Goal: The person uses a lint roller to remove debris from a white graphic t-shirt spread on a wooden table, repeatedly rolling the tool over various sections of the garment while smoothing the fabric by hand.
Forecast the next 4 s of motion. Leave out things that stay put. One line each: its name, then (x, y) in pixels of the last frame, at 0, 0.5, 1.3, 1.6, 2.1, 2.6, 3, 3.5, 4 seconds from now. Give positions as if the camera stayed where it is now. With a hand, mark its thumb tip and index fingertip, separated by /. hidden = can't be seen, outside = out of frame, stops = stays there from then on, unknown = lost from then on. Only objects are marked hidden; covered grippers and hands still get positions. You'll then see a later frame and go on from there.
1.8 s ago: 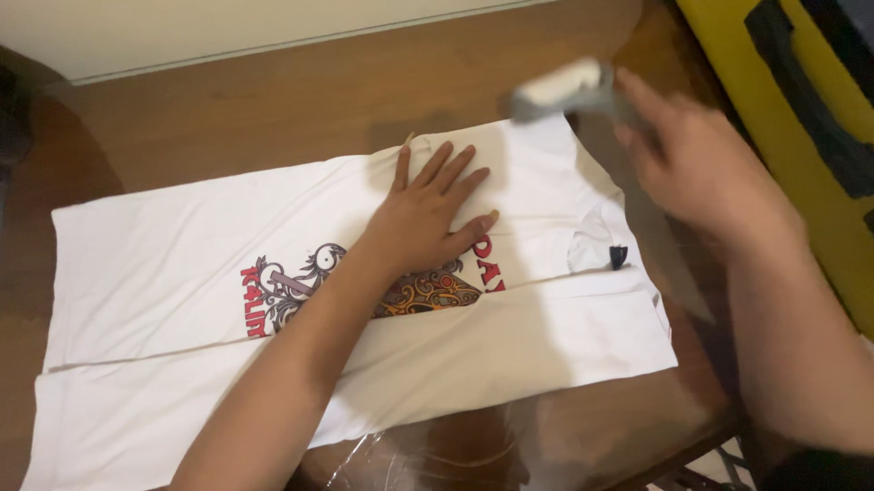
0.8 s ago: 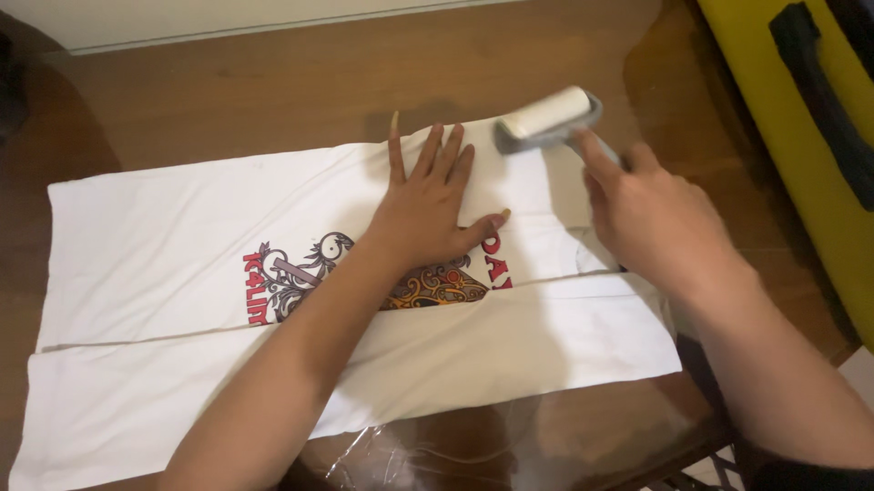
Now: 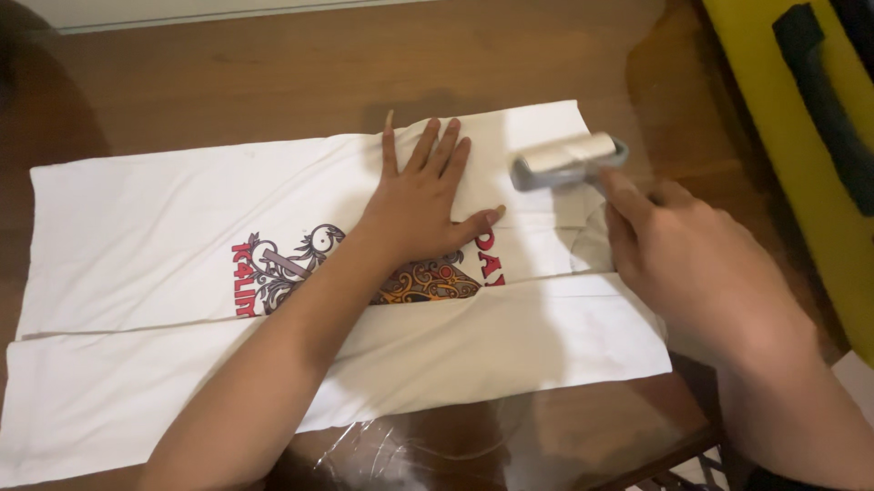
gray lint roller with white roll: (579, 169) (577, 177) (590, 223) (539, 147) (480, 138) (475, 141) (485, 167) (470, 181) (497, 218)
left hand: (494, 216)/(458, 138) (490, 211)/(459, 139) (474, 197)/(458, 135) (454, 207)/(405, 124) (460, 211)/(410, 118) (458, 226)/(408, 120) (454, 240)/(432, 131) (442, 255)/(427, 132) (433, 255)/(419, 132)
right hand: (625, 226)/(619, 182) (633, 223)/(618, 178) (652, 264)/(633, 222) (597, 190)/(586, 145) (510, 168)/(499, 131) (512, 182)/(504, 145) (529, 209)/(515, 170) (517, 226)/(503, 175) (548, 256)/(532, 208)

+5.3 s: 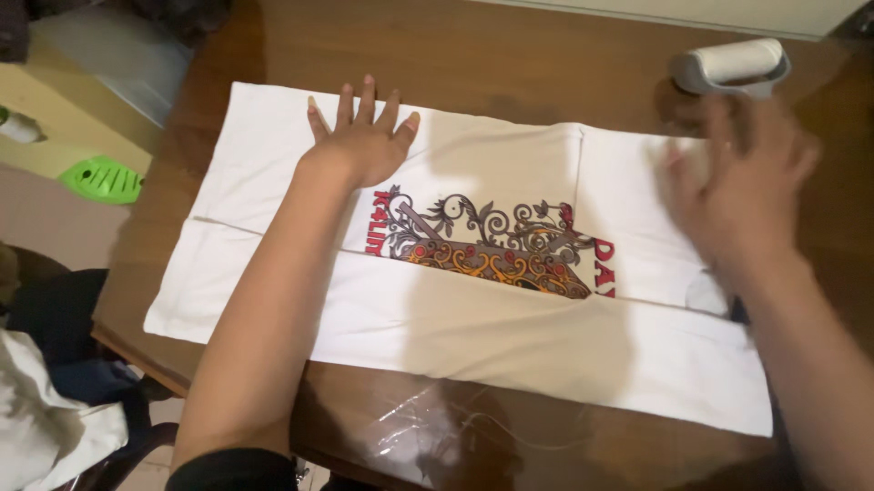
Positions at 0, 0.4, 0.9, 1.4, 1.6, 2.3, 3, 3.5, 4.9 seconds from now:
white graphic t-shirt: (467, 262) (467, 262) (482, 255) (485, 252) (480, 270) (484, 295) (478, 309) (484, 314) (462, 299)
left hand: (411, 123)/(391, 92) (401, 118)/(371, 77) (340, 115)/(349, 88) (310, 112)/(293, 96) (278, 169)/(270, 145) (207, 238)/(206, 236) (368, 233)/(356, 189) (469, 318)/(467, 285) (678, 312)/(686, 284)
right hand: (667, 169)/(725, 117) (601, 223)/(599, 168) (669, 158)/(688, 104) (713, 167)/(736, 149) (724, 233)/(722, 214) (728, 300)/(710, 282) (613, 289)/(594, 241) (558, 324)/(554, 296) (721, 265)/(772, 213)

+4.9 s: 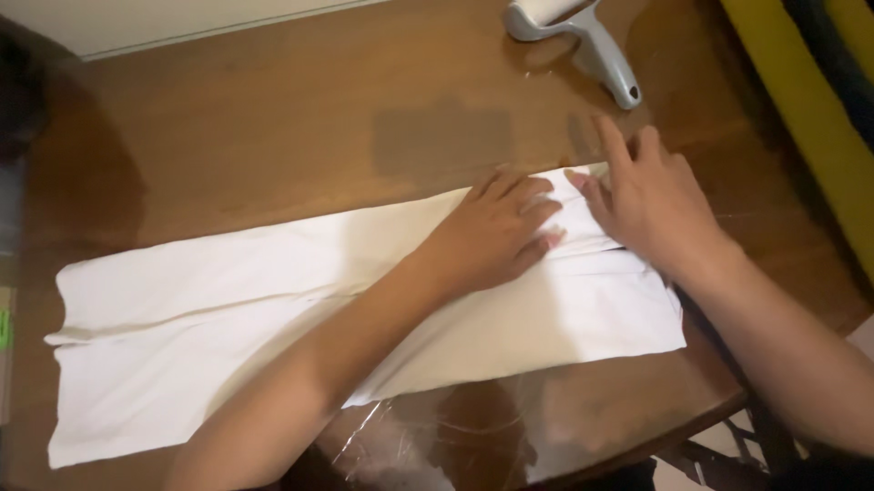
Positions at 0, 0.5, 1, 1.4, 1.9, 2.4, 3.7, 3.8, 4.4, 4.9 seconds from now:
gray lint roller with white roll: (574, 25) (574, 25) (570, 15) (642, 169) (650, 202) (651, 211) (589, 109) (581, 111) outside (562, 72)
white graphic t-shirt: (376, 303) (376, 303) (376, 303) (376, 303) (376, 303) (376, 303) (368, 303) (362, 306) (375, 240) (343, 250)
left hand: (553, 237)/(554, 210) (574, 242)/(574, 229) (606, 221)/(608, 196) (598, 280)/(595, 246) (602, 307)/(603, 262) (605, 308)/(606, 262) (364, 214)/(354, 209) (379, 217)/(368, 208) (444, 147)/(432, 109) (522, 222)/(525, 178)
right hand: (582, 182)/(607, 120) (631, 211)/(629, 206) (586, 44)/(614, 39) (690, 207)/(685, 161) (691, 243)/(683, 202) (694, 251)/(689, 207) (609, 178)/(632, 160) (606, 179)/(621, 158) (599, 43)/outside (585, 112)/(601, 61)

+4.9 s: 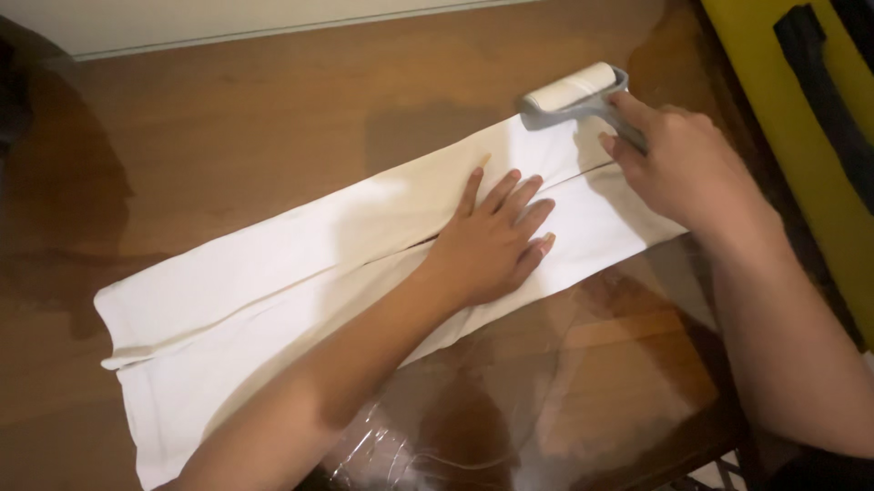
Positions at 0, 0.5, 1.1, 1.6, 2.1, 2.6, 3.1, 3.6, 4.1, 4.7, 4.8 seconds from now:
gray lint roller with white roll: (584, 104) (595, 125) (604, 146) (546, 139) (544, 131) (568, 176) (566, 172) (488, 154) (486, 163) (518, 201) (508, 191)
left hand: (546, 246)/(547, 203) (537, 247)/(540, 209) (537, 249)/(537, 211) (531, 272)/(520, 219) (531, 277)/(520, 222) (521, 275)/(513, 231) (522, 278)/(517, 236) (445, 298)/(434, 241) (446, 300)/(420, 230) stops
right hand: (610, 143)/(623, 95) (625, 162)/(633, 121) (653, 181)/(651, 150) (576, 170)/(572, 127) (572, 168)/(573, 129) (614, 211)/(608, 173) (610, 206)/(605, 167) (514, 192)/(514, 159) (515, 207)/(519, 172) (557, 241)/(558, 201) (541, 231)/(545, 189)

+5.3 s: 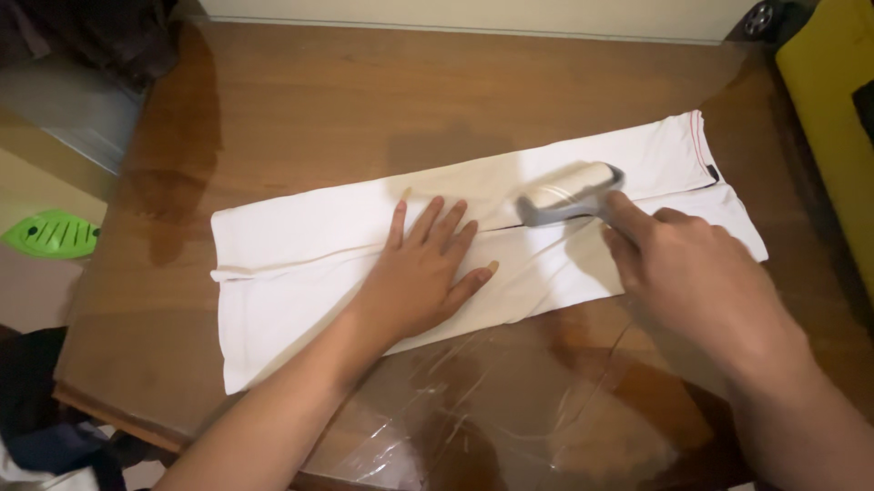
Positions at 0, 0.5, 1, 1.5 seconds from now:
gray lint roller with white roll: (578, 199) (490, 165) (514, 206) (518, 219)
left hand: (487, 275)/(471, 226) (491, 288)/(466, 232) (484, 282)/(455, 234) (414, 247)/(395, 245)
right hand: (615, 237)/(613, 198) (510, 202)/(516, 165) (548, 238)/(557, 214) (557, 258)/(553, 214)

